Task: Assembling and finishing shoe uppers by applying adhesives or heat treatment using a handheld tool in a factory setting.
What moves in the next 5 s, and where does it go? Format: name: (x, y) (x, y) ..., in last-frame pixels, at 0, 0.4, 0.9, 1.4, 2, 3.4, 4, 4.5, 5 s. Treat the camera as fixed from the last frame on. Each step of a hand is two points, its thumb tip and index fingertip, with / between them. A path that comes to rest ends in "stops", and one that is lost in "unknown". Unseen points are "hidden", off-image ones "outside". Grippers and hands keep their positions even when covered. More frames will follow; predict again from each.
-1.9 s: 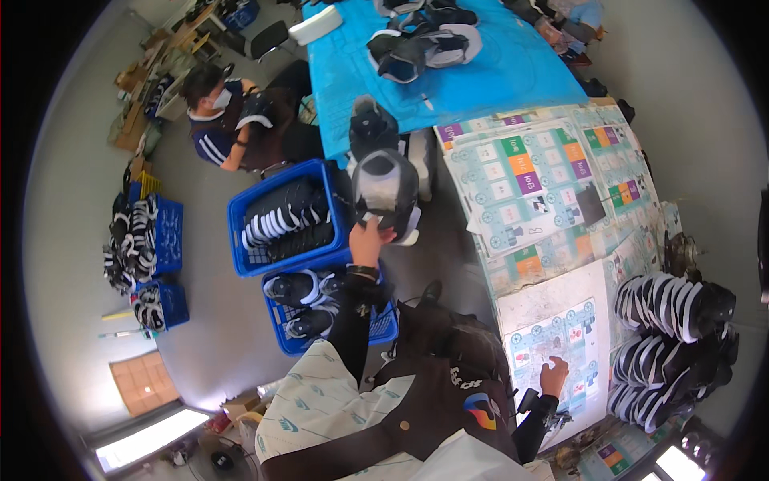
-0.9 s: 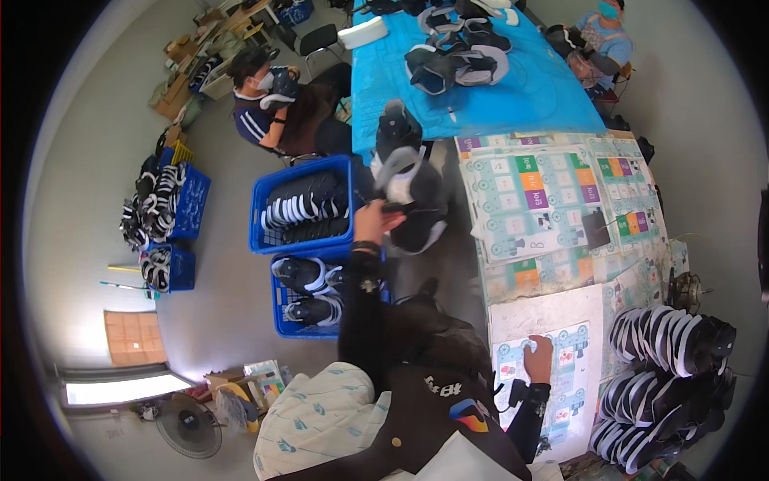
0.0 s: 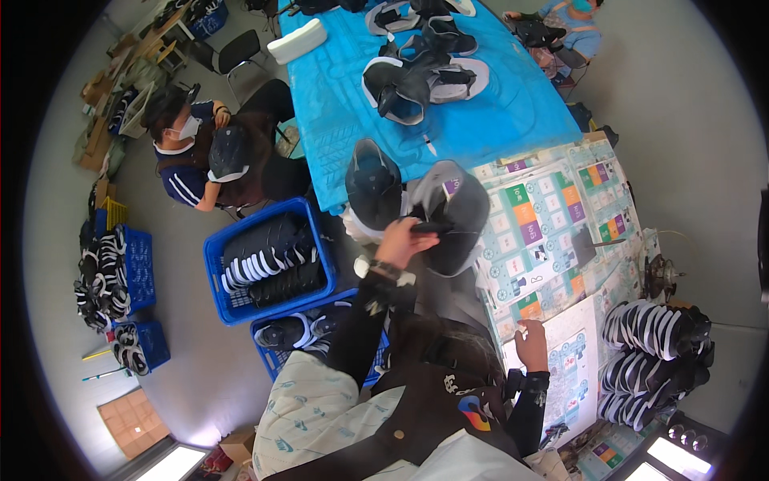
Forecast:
black and grey shoe upper: (449, 216) (431, 172) (439, 172) (439, 172) (388, 167) (404, 186) stops
black and grey shoe upper: (373, 186) (373, 186) (370, 186) (329, 178) stops
black and grey shoe upper: (691, 333) (691, 333) (691, 333) (691, 333) (691, 333) (685, 313) (709, 333) (596, 395) (497, 330)
left hand: (411, 214)/(419, 219) (441, 157)/(446, 167) (362, 167)/(362, 162) (410, 161)/(404, 145) (386, 158)/(387, 147) (426, 371)/(422, 363) (441, 385)/(437, 379) (573, 400)/(590, 371) (501, 384)/(498, 376)
right hand: (519, 330)/(521, 320) (520, 348)/(523, 340) (519, 332)/(522, 322) (521, 335)/(525, 326) (523, 356)/(526, 348) (706, 322)/(713, 321) (722, 346)/(727, 345) (644, 408)/(639, 407) (541, 429)/(558, 402)

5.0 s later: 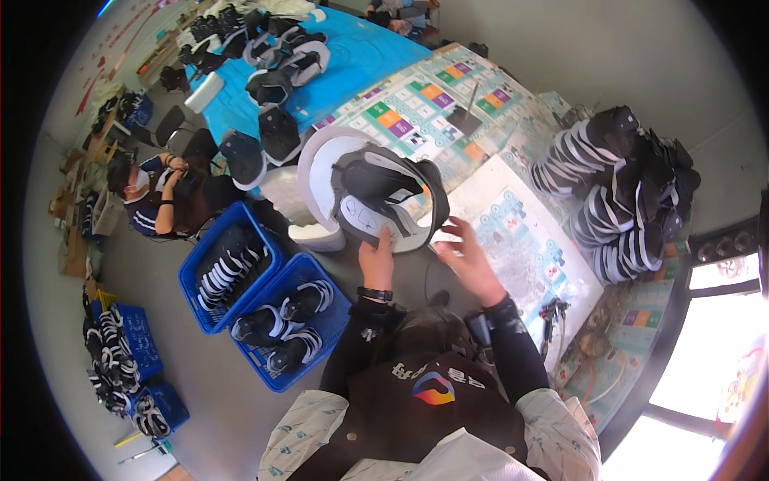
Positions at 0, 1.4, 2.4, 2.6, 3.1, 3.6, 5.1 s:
black and grey shoe upper: (375, 192) (467, 303) (454, 293) (452, 290) (496, 243) (423, 269) (456, 298)
left hand: (388, 226)/(390, 227) (437, 263)/(435, 265) (421, 240)/(426, 244) (430, 236)/(437, 238) (367, 330)/(367, 331) (394, 355)/(391, 353) (380, 307)/(377, 302)
right hand: (440, 238)/(455, 212) (488, 278)/(492, 274) (481, 269)/(482, 253) (470, 262)/(470, 239) (492, 290)/(485, 289) (447, 325)/(446, 330) (466, 316)/(465, 321)

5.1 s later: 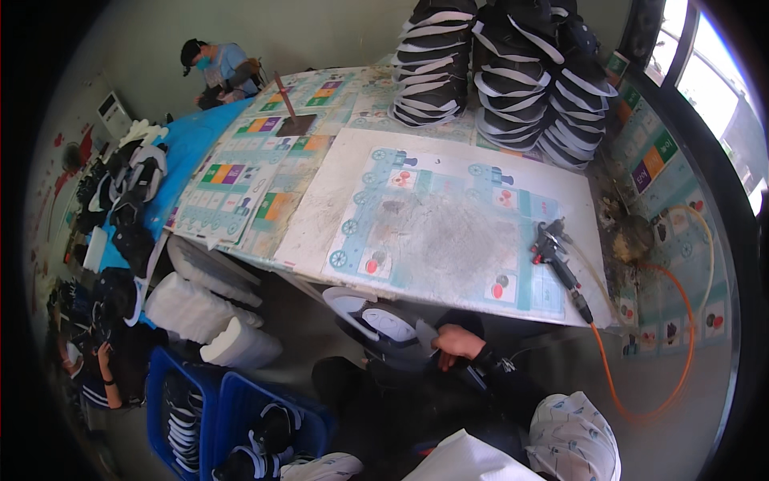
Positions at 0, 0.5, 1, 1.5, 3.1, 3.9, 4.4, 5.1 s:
black and grey shoe upper: (382, 325) (365, 364) (312, 362) (269, 393) (387, 339) (313, 257) (367, 212) (407, 213)
black and red spray gun with hoses: (555, 255) (555, 255) (555, 255) (555, 255) (555, 255) (555, 255) (545, 242) (447, 262)
left hand: (344, 392)/(339, 388) (317, 374)/(312, 364) (309, 386)/(310, 379) (274, 415)/(276, 408) (356, 370)/(351, 373) (268, 293)/(259, 296) (331, 213)/(320, 210) (403, 189)/(392, 178)
right hand: (433, 341)/(439, 349) (430, 345)/(436, 341) (388, 353)/(388, 332) (440, 350)/(452, 343) (428, 336)/(431, 340) (429, 302)/(436, 266) (553, 255)/(554, 244) (458, 275)/(454, 268)

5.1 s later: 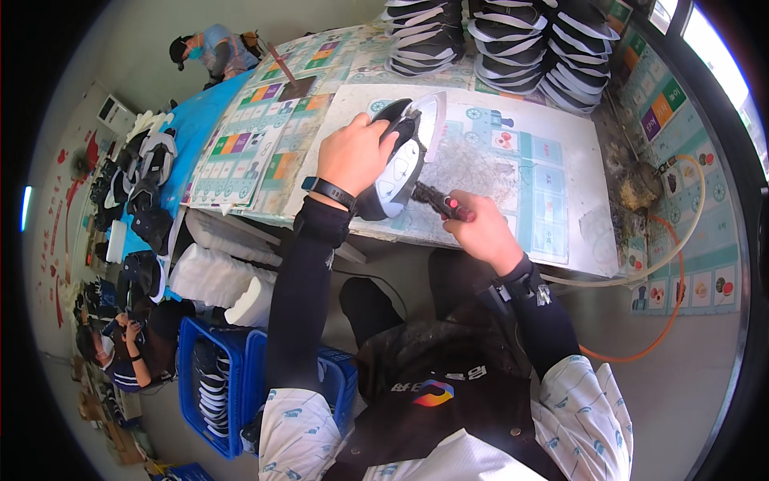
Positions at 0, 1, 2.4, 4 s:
black and grey shoe upper: (399, 156) (391, 162) (397, 162) (475, 135)
black and red spray gun with hoses: (442, 202) (449, 206) (420, 221) (500, 183)
left hand: (392, 133)/(382, 124) (381, 147)/(376, 134) (391, 134)/(367, 138) (464, 101)/(489, 69)
right hand: (453, 214)/(450, 208) (461, 219)/(456, 210) (440, 226)/(433, 214) (507, 197)/(502, 194)

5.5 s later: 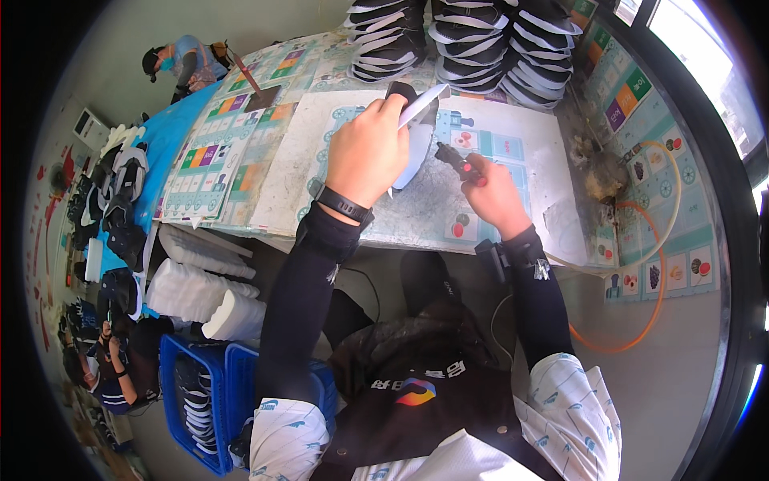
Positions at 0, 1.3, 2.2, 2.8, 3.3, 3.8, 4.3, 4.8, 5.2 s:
black and grey shoe upper: (411, 132) (386, 155) (378, 155) (353, 99) (401, 148) (396, 149) (400, 150) stops
black and red spray gun with hoses: (460, 165) (452, 177) (439, 196) (494, 163) (472, 166) (457, 164) (459, 165) (448, 183) (451, 189)
left hand: (400, 121)/(400, 105) (370, 184)/(369, 150) (356, 173)/(353, 152) (303, 114)/(296, 96) (360, 185)/(357, 169) (360, 186)/(353, 171) (361, 189)/(360, 167) stops
right hand: (470, 177)/(464, 172) (459, 188)/(456, 184) (451, 212)/(444, 202) (493, 189)/(479, 173) (468, 184)/(463, 178) (459, 179)/(457, 179) (459, 186)/(457, 184) (457, 198)/(450, 196) (458, 204)/(453, 199)

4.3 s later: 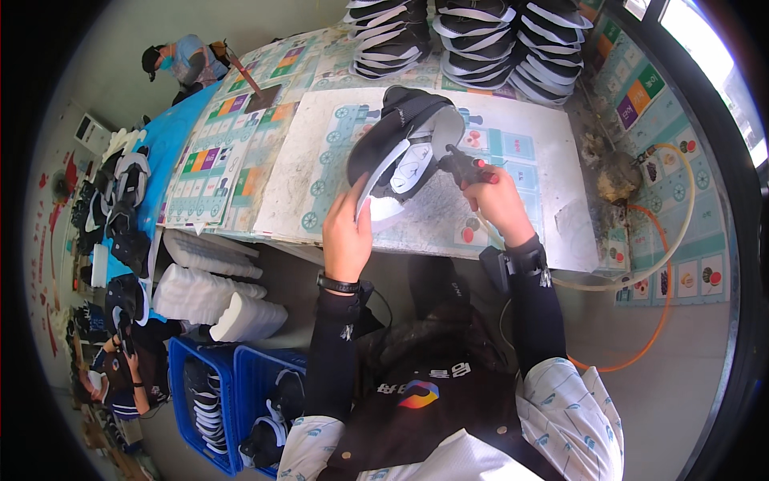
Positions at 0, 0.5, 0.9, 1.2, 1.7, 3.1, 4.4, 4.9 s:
black and grey shoe upper: (405, 154) (404, 153) (407, 154) (407, 152) (406, 155) (403, 158) (327, 105) (393, 137)
black and red spray gun with hoses: (467, 168) (456, 187) (459, 192) (479, 174) (468, 177) (469, 194) (526, 189) (489, 193)
left hand: (365, 197)/(364, 173) (366, 198)/(364, 174) (368, 201)/(368, 174) (369, 200)/(368, 176) (372, 197)/(366, 176) (377, 94)/(387, 106) (385, 95)/(379, 98) (444, 119)/(425, 125)
right hand: (468, 190)/(465, 187) (465, 203)/(458, 200) (467, 209)/(461, 203) (479, 190)/(479, 182) (468, 201)/(464, 197) (475, 213)/(468, 208) (528, 211)/(523, 204) (502, 212)/(495, 201)

